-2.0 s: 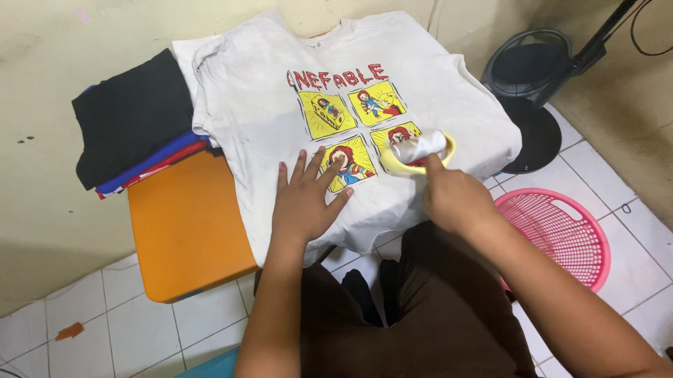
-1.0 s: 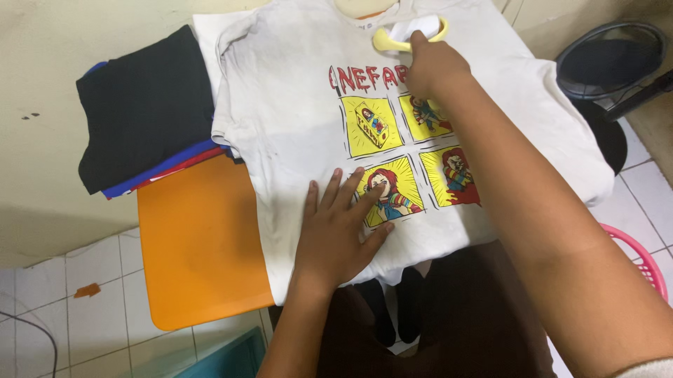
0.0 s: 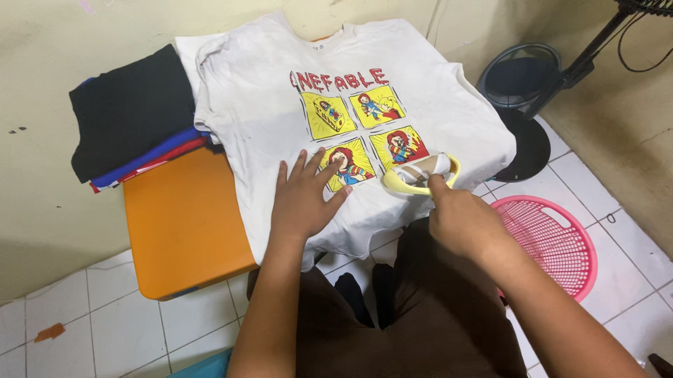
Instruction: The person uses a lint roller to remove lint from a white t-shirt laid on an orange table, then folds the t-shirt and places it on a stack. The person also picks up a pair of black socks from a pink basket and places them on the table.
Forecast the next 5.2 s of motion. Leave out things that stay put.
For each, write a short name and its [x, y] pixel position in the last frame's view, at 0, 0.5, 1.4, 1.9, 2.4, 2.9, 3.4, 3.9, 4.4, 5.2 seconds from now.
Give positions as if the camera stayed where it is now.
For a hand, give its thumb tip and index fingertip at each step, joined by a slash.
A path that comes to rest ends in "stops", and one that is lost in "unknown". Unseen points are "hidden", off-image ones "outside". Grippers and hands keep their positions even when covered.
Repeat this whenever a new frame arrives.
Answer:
yellow lint roller: [423, 174] [381, 114] [341, 27] [354, 60] [394, 144] [423, 123] [369, 45] [362, 37] [397, 104] [363, 105]
left hand: [349, 190]/[339, 160] [349, 187]/[338, 158] [345, 182]/[333, 152] [346, 187]/[336, 156] [344, 186]/[335, 157] [343, 187]/[334, 155] [343, 184]/[334, 153] [340, 182]/[331, 152] [341, 186]/[332, 152] [317, 197]/[307, 161]
right hand: [442, 212]/[440, 182] [388, 144]/[390, 124] [350, 54]/[350, 32] [364, 91]/[364, 58] [411, 176]/[409, 160] [439, 156]/[439, 133] [375, 73]/[378, 51] [371, 67]/[371, 42] [407, 137]/[409, 117] [377, 133]/[375, 116]

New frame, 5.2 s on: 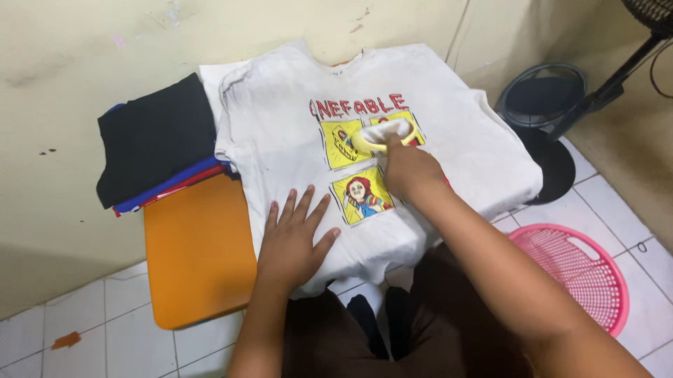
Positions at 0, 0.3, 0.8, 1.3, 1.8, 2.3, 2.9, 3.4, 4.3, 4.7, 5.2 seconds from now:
yellow lint roller: [384, 136] [364, 101] [351, 73] [366, 107] [410, 190] [460, 187] [417, 103] [390, 56] [433, 128] [452, 182] [397, 129]
left hand: [336, 232]/[326, 194] [335, 228]/[324, 193] [333, 227]/[321, 191] [332, 228]/[322, 193] [332, 225]/[322, 191] [332, 227]/[324, 192] [395, 207]/[390, 172] [391, 206]/[385, 174] [383, 187]/[385, 173] [351, 166]/[356, 159] [360, 178]/[357, 173]
right hand: [397, 165]/[395, 147] [373, 128]/[375, 108] [360, 105]/[363, 82] [376, 137]/[376, 120] [426, 231]/[425, 207] [473, 228]/[477, 202] [432, 134]/[429, 114] [398, 83]/[400, 61] [454, 159]/[445, 136] [463, 224]/[470, 198] [409, 162]/[410, 143]

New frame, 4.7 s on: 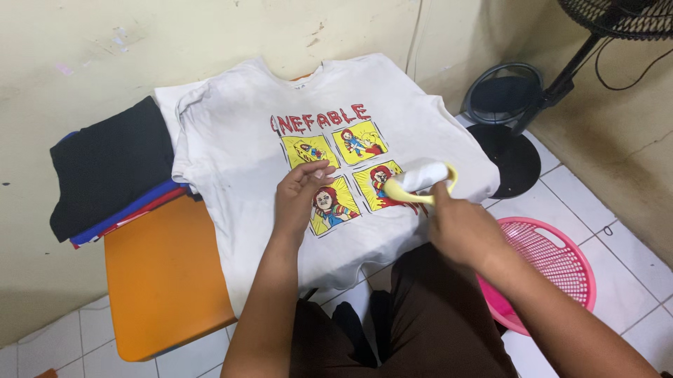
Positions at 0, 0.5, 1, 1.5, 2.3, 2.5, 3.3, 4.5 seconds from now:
yellow lint roller: [423, 182] [366, 132] [331, 82] [324, 73] [365, 146] [371, 162] [271, 127] [232, 89]
left hand: [321, 172]/[327, 164] [331, 184]/[328, 179] [339, 190]/[337, 184] [336, 193]/[335, 186] [335, 225]/[329, 196] [306, 233]/[296, 202] [295, 225]/[259, 194] [292, 217]/[257, 190]
right hand: [436, 222]/[442, 196] [381, 164]/[381, 145] [342, 112]/[344, 87] [335, 105]/[337, 78] [375, 176]/[380, 158] [380, 192]/[385, 176] [289, 157]/[288, 140] [254, 119]/[248, 92]

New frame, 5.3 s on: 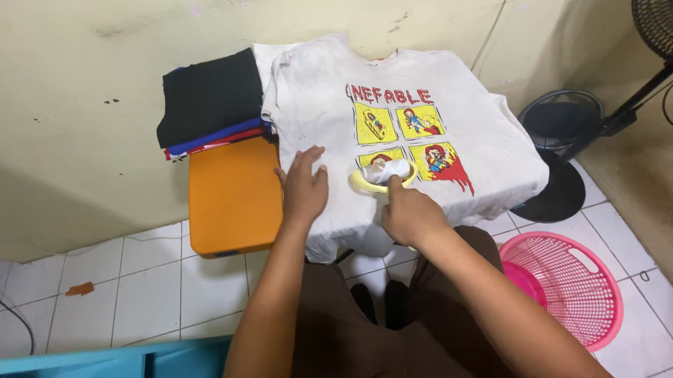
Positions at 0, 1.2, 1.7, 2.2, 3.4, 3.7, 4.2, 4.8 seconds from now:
yellow lint roller: [384, 175] [315, 142] [320, 149] [322, 186] [317, 173] [315, 141] [320, 197] [316, 144]
left hand: [324, 167]/[322, 150] [333, 185]/[321, 146] [337, 180]/[325, 146] [339, 233]/[328, 190] [332, 211]/[323, 172] [329, 177]/[322, 142] [336, 242]/[329, 204] [332, 182]/[323, 148]
right hand: [392, 209]/[398, 193] [349, 137]/[340, 120] [359, 149]/[348, 125] [362, 149]/[345, 126] stops

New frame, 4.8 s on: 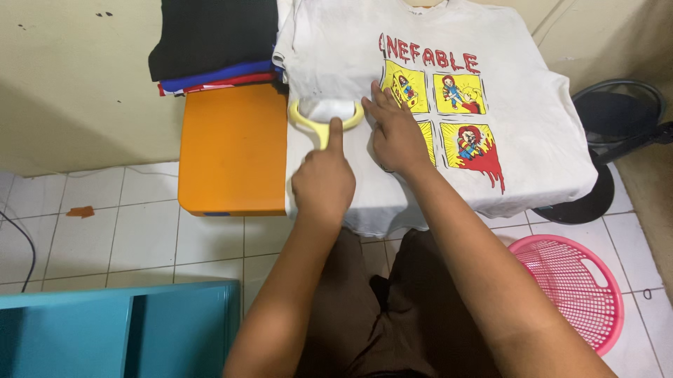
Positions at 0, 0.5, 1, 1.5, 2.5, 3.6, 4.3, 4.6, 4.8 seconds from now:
yellow lint roller: [326, 114] [325, 149] [293, 167] [300, 116] [305, 139] [317, 185] [329, 113] [328, 162] [325, 195]
left hand: [337, 162]/[333, 120] [334, 204]/[329, 158] [307, 225]/[297, 181] [309, 163]/[305, 120] [314, 186]/[312, 145] [319, 246]/[321, 198] [337, 169]/[334, 122] [342, 223]/[332, 170] [334, 266]/[328, 208]

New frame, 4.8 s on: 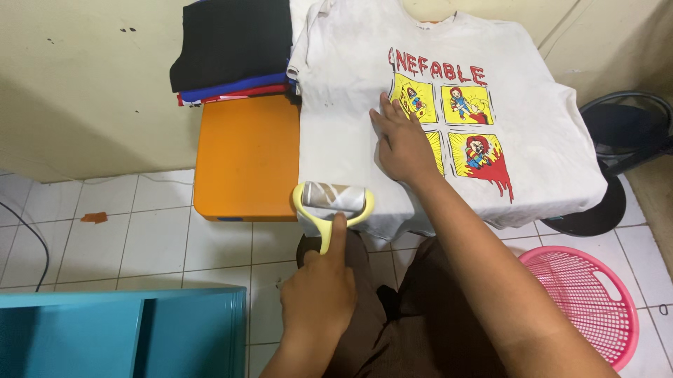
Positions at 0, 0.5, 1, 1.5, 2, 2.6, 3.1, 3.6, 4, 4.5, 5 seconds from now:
yellow lint roller: [333, 203] [340, 148] [343, 136] [338, 196] [345, 127] [345, 171] [347, 154] [351, 136] [360, 193] [376, 134] [368, 157]
left hand: [342, 273]/[336, 215] [348, 199]/[345, 151] [351, 191]/[349, 144] [340, 268]/[338, 212] [353, 177]/[349, 133] [354, 231]/[350, 180] [354, 205]/[350, 160] [358, 200]/[353, 145] [365, 258]/[363, 201] [383, 181]/[385, 141] [369, 215]/[370, 162]
right hand: [387, 140]/[372, 112] [388, 140]/[373, 111] [387, 136]/[373, 112] [392, 138]/[370, 113] [390, 121]/[382, 99] [384, 120]/[379, 102] [383, 120]/[377, 105] [385, 121]/[378, 107] [402, 116]/[395, 95] [412, 138]/[417, 105] [410, 138]/[417, 107]

